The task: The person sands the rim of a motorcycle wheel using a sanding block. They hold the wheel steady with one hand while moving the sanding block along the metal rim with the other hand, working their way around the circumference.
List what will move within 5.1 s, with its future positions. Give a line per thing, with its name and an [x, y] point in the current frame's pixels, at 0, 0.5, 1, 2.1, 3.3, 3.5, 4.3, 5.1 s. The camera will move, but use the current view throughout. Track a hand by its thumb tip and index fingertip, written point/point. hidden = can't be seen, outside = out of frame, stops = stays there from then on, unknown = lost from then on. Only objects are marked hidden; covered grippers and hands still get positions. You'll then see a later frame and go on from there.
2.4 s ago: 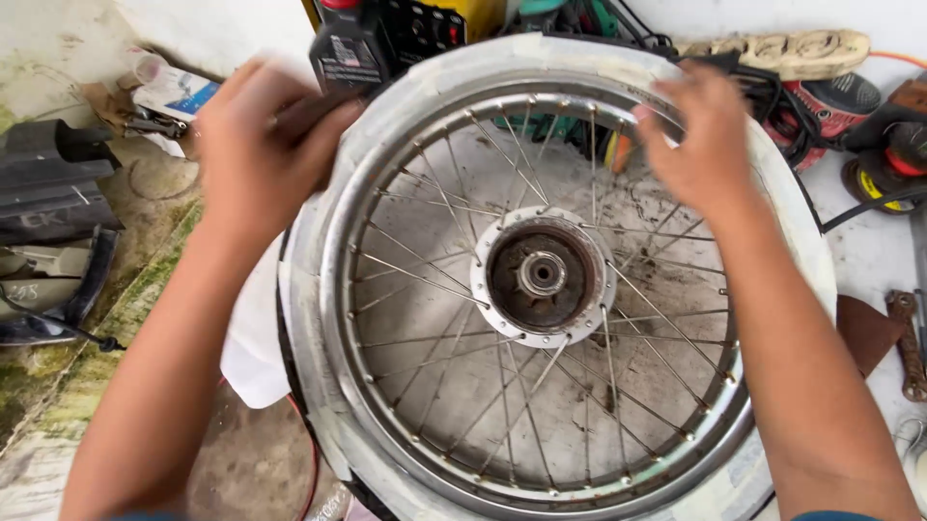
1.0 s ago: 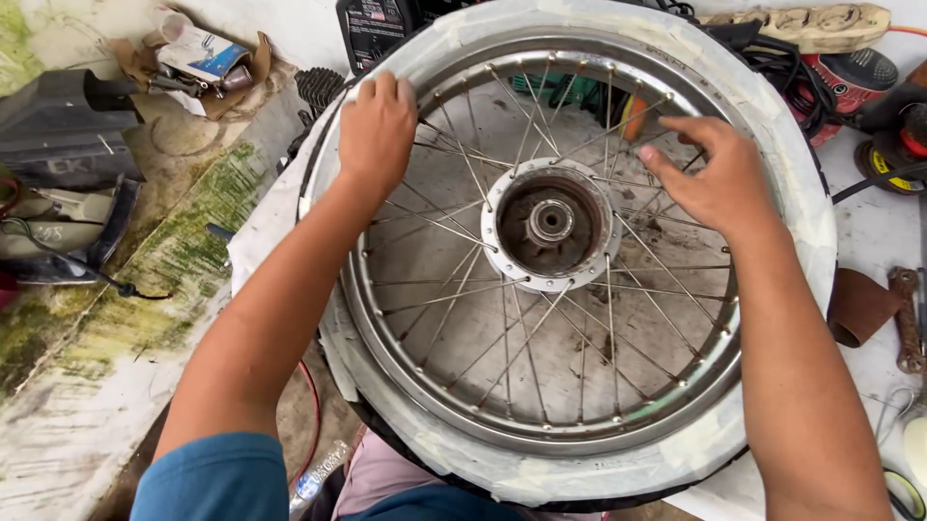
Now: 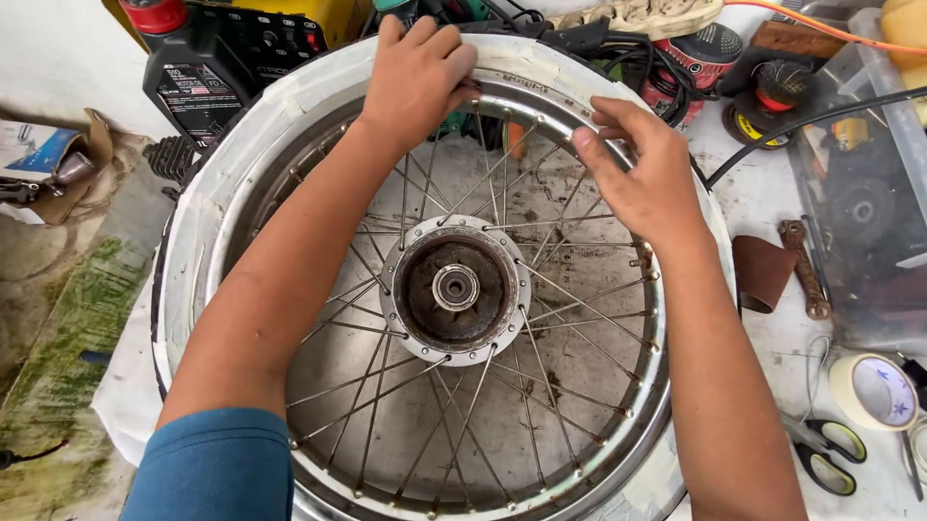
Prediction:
folded reddish-brown sandpaper: [463, 87] [590, 131] [642, 199] [654, 188] [647, 252] [555, 324] [505, 333] [645, 202]
left hand: [472, 87]/[455, 65] [603, 82]/[588, 83] [390, 204]/[389, 188] [341, 132]/[303, 71] [364, 122]/[320, 56] [479, 336]/[495, 251] [468, 315]/[476, 304] [395, 198]/[407, 173]
right hand: [574, 137]/[592, 106] [556, 211]/[565, 143] [642, 223]/[645, 197] [626, 187]/[678, 194] [620, 244]/[674, 233] [556, 284]/[556, 289] [500, 325]/[499, 345] [626, 217]/[665, 208]

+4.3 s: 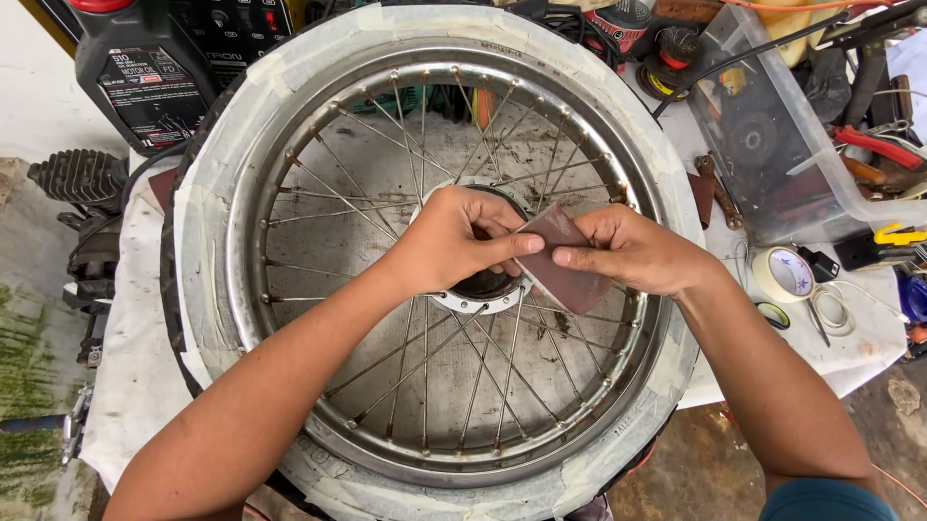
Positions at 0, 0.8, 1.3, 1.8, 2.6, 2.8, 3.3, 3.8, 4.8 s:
folded reddish-brown sandpaper: [565, 260] [620, 147] [550, 81] [530, 72] [621, 153] [593, 117] [619, 144] [621, 143] [504, 60]
left hand: [535, 249]/[533, 241] [448, 155]/[453, 131] [332, 89]/[320, 66] [321, 114]/[274, 59] [326, 117]/[275, 54] [323, 115]/[272, 53] [327, 119]/[276, 55] [322, 116]/[270, 51] [313, 120]/[267, 53]
right hand: [556, 256]/[556, 275] [606, 162]/[636, 149] [541, 94]/[570, 85] [527, 75]/[551, 77] [616, 156]/[639, 161] [585, 119]/[607, 125] [609, 147]/[635, 154] [611, 150]/[640, 156] [497, 68]/[499, 53]

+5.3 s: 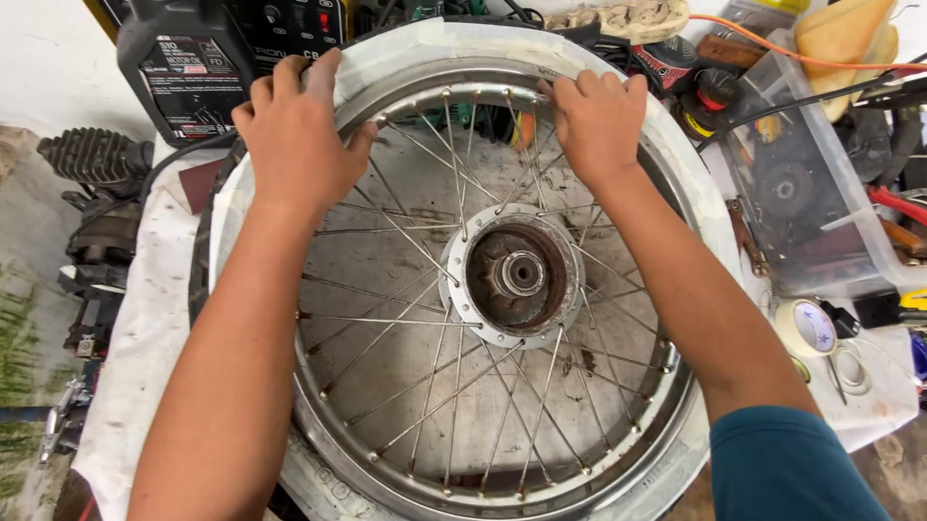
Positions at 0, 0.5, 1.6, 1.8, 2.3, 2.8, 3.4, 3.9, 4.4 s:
folded reddish-brown sandpaper: [549, 90] [566, 93] [602, 93] [531, 69] [540, 68] [597, 94] [580, 83] [625, 112] [623, 106]
right hand: [550, 83]/[565, 100] [560, 85]/[576, 106] [573, 109]/[604, 78] [508, 89]/[541, 57] [511, 81]/[538, 55] [573, 108]/[612, 87] [553, 99]/[589, 72] [598, 123]/[628, 102] [602, 124]/[635, 100]

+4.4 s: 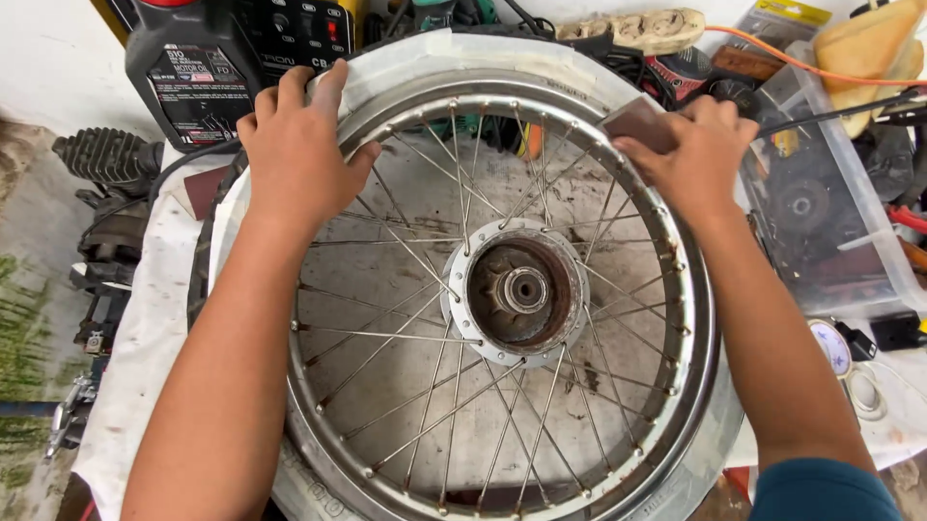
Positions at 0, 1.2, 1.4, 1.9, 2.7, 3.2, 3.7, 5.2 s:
folded reddish-brown sandpaper: [639, 126] [611, 133] [575, 108] [591, 117] [529, 91] [461, 96] [441, 97] [536, 80]
left hand: [374, 147]/[340, 67] [383, 149]/[339, 68] [386, 151]/[343, 66] [386, 146]/[341, 68] [375, 145]/[339, 71] [369, 137]/[341, 70] [369, 125]/[339, 72] [375, 110]/[343, 63]
right hand: [617, 144]/[652, 120] [590, 130]/[631, 129] [551, 99]/[574, 90] [565, 108]/[597, 112] [505, 97]/[527, 77] [441, 105]/[470, 82] [415, 108]/[458, 90] [517, 98]/[547, 65]

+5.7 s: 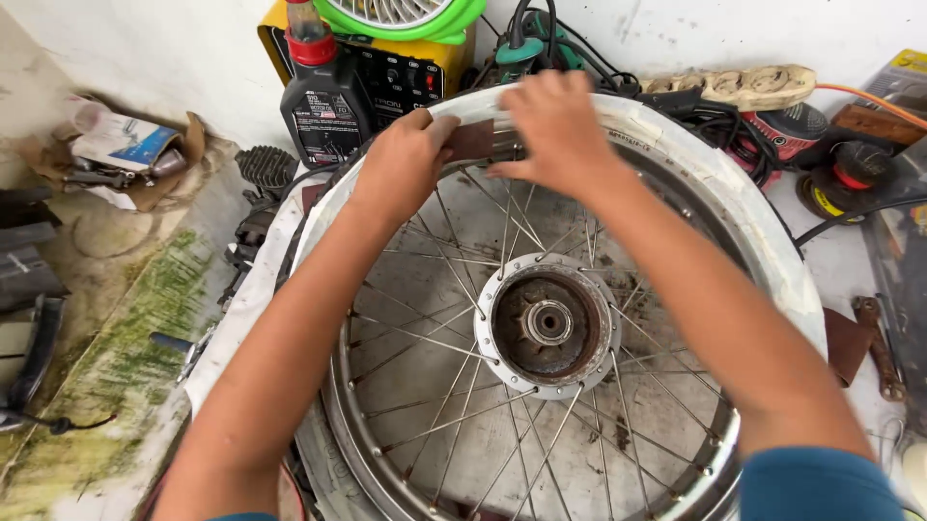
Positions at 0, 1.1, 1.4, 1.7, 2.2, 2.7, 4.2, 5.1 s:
folded reddish-brown sandpaper: [466, 140] [477, 146] [410, 175] [431, 166] [467, 151] [459, 157] hidden [516, 132]
left hand: [444, 151]/[450, 126] [468, 151]/[472, 137] [426, 175]/[396, 171] [486, 155]/[507, 117] [470, 134]/[458, 141] [473, 147]/[440, 159] [589, 147]/[590, 132] [530, 139]/[514, 124]
right hand: [486, 181]/[503, 104] [624, 185]/[661, 154] [628, 187]/[661, 154] [621, 189]/[658, 155] [625, 189]/[659, 154] [628, 195]/[658, 155] [677, 160]/[669, 148] [742, 136]/[703, 137]

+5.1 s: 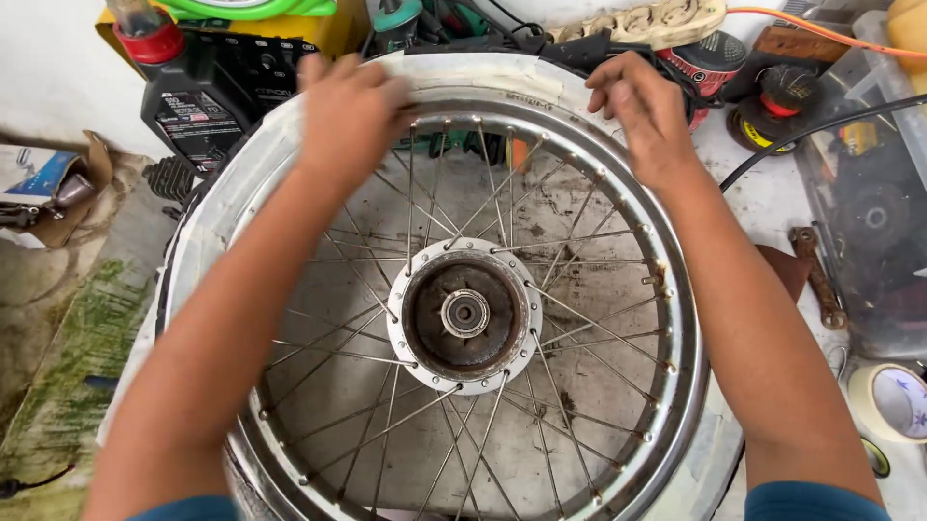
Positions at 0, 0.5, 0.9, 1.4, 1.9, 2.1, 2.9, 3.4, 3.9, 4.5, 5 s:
folded reddish-brown sandpaper: [401, 110] [511, 118] [413, 112] [338, 143] [353, 122] [343, 124] [461, 94] [433, 96] [371, 116] [343, 123] [499, 95]
left hand: [419, 116]/[397, 102] [489, 94]/[494, 110] [433, 104]/[424, 99] [348, 142]/[321, 143] [374, 138]/[345, 119] [369, 143]/[323, 123] [474, 114]/[442, 65] [455, 116]/[411, 74] [392, 127]/[344, 102] [366, 132]/[312, 111] [517, 118]/[485, 70]
right hand: [618, 87]/[592, 91] [615, 84]/[587, 90] [622, 77]/[589, 86] [648, 72]/[602, 81] [654, 79]/[609, 88] [635, 83]/[595, 90] [615, 99]/[585, 98] [614, 96]/[586, 99] [653, 77]/[610, 84] [687, 61]/[635, 72] [671, 74]/[633, 75]

